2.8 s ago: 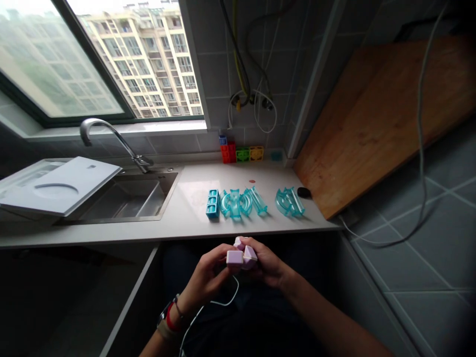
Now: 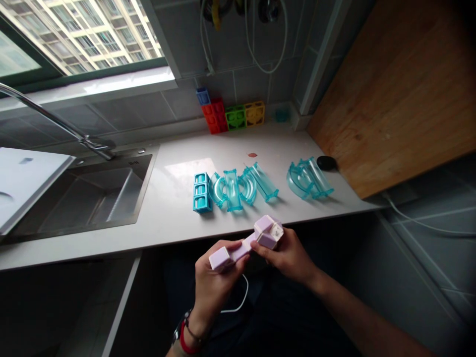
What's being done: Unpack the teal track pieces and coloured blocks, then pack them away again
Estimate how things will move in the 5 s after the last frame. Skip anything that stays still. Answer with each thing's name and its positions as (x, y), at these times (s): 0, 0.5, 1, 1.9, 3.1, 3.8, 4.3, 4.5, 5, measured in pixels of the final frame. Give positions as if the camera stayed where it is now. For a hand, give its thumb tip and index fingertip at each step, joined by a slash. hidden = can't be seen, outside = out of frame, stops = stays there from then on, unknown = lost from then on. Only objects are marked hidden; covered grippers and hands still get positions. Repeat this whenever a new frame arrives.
lilac snake twist puzzle: (244, 248) (239, 243) (250, 263) (238, 270) (257, 259) (264, 305) (262, 264) (263, 259) (259, 250)
left hand: (249, 259)/(242, 248) (241, 256)/(240, 239) (250, 275)/(256, 263) (240, 277)/(234, 264) (246, 275)/(251, 249) (270, 289)/(276, 293) unknown
right hand: (253, 247)/(259, 247) (257, 240)/(257, 237) (263, 226)/(260, 245) (274, 268)/(259, 221) (252, 268)/(253, 251) (266, 284)/(265, 277) (268, 251)/(264, 250) (266, 246)/(266, 251) (264, 248)/(268, 250)

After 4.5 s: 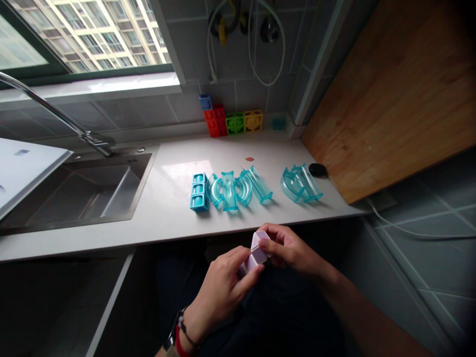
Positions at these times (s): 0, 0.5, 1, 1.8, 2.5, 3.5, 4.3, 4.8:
lilac snake twist puzzle: (255, 254) (252, 247) (258, 251) (253, 251) (193, 282) (246, 269) (222, 274) (231, 255)
left hand: (262, 266)/(254, 274) (251, 257)/(250, 246) (257, 257)/(257, 254) (247, 262)/(257, 247) (251, 265)/(248, 268) (251, 272)/(258, 271) (169, 229)/(180, 218) (233, 262)/(223, 246)
right hand: (258, 240)/(258, 246) (257, 243)/(261, 246) (267, 251)/(261, 252) (264, 257)/(260, 259) (258, 253)/(261, 253) (270, 260)/(250, 259) (241, 293)/(232, 270) (242, 268)/(238, 253)

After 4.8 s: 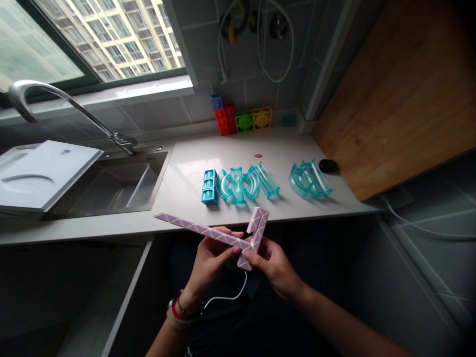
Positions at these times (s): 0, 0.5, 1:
left hand: (239, 248)/(230, 235) (247, 247)/(232, 243) (247, 251)/(236, 242)

